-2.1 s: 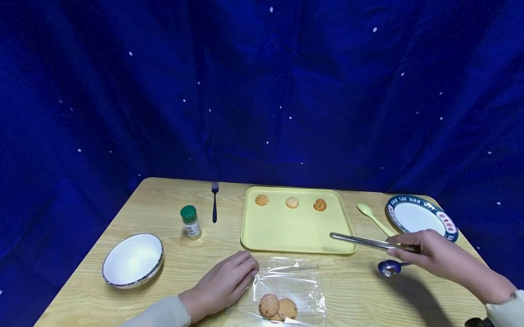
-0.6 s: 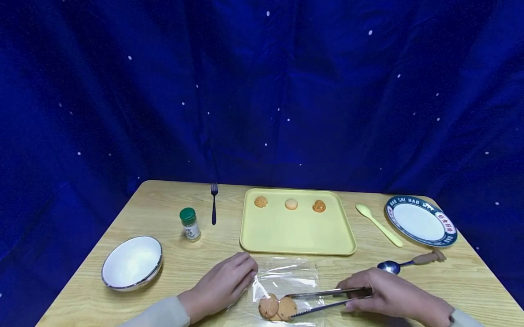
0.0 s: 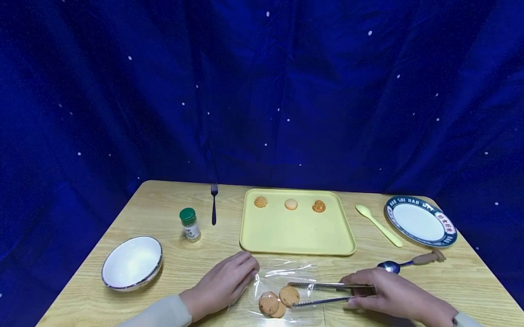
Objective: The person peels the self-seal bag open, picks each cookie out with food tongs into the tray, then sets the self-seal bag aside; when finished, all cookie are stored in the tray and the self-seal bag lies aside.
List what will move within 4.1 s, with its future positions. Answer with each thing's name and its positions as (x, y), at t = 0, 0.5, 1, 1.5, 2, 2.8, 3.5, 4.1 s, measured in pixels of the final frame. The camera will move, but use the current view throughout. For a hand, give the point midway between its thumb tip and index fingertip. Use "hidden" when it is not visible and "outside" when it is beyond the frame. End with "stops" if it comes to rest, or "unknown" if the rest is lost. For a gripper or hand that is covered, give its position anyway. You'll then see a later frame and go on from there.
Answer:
metal food tongs: (332, 292) (333, 290) (376, 268) (310, 225) (291, 224) (358, 240) (344, 288) (311, 295)
round chocolate chip cookie: (289, 295) (290, 293) (329, 265) (279, 222) (262, 222) stops
right hand: (341, 287) (342, 284) (382, 266) (318, 226) (300, 227) (366, 242) (353, 283) (319, 288)

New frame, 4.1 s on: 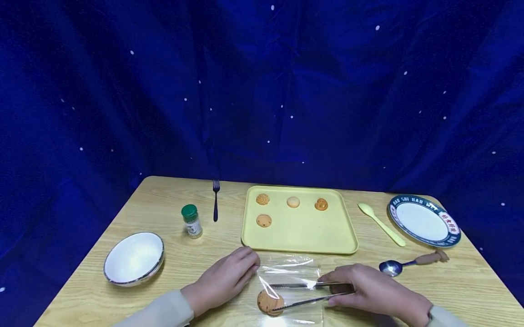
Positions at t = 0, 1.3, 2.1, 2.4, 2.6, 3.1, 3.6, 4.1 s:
metal food tongs: (312, 293) (355, 284) (341, 235) (331, 233) (328, 232) (338, 228) (373, 270) (337, 290)
darker round chocolate chip cookie: (268, 300) (308, 280) (307, 224) (299, 225) stops
right hand: (321, 287) (363, 283) (347, 238) (336, 234) (336, 233) (344, 230) (384, 275) (346, 286)

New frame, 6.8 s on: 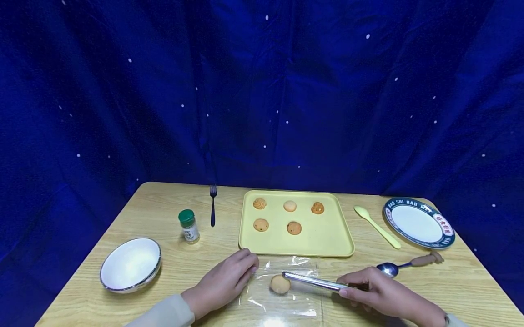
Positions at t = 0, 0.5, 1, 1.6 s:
metal food tongs: (323, 283) (369, 275) (363, 240) hidden
plain round golden cookie: (280, 284) (325, 271) (326, 231) (320, 231)
right hand: (339, 287) (386, 282) (372, 247) unknown

